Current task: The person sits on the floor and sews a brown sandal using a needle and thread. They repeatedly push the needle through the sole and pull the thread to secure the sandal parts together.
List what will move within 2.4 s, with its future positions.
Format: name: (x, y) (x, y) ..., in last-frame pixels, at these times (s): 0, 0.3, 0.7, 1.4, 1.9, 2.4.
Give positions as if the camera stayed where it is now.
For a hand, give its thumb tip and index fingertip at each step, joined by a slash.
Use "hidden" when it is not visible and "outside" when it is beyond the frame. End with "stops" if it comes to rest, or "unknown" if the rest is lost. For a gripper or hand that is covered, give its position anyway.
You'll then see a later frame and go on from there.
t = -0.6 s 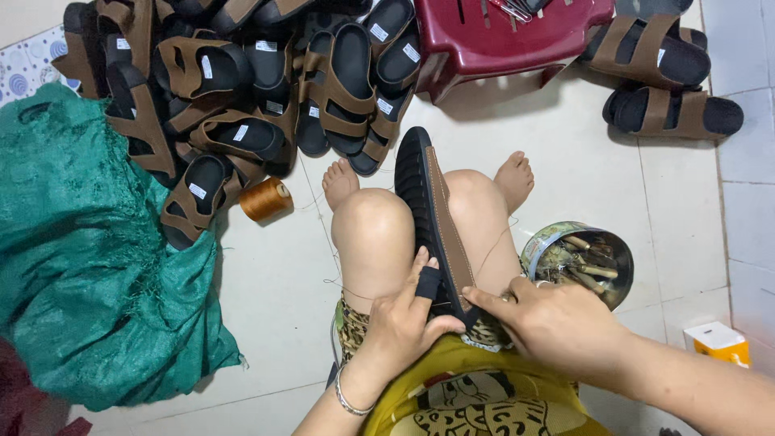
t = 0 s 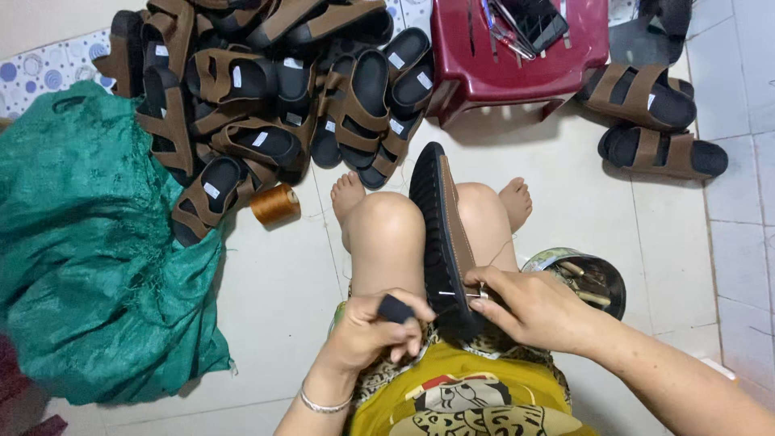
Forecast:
sewing needle awl: (465, 293) (452, 295) (516, 289) (483, 299) (505, 312) hidden
brown sewing thread: (498, 253) (494, 257) (490, 261) (498, 263) (497, 269) hidden
left hand: (418, 321)/(426, 313) (440, 308)/(435, 316) (486, 331)/(428, 257) (472, 329)/(438, 273) (474, 337)/(435, 278) (414, 329)/(387, 343)
right hand: (476, 304)/(471, 279) (473, 309)/(471, 289) (521, 296)/(495, 285) (486, 289)/(483, 267) (501, 288)/(501, 289) (660, 220)/(673, 228)

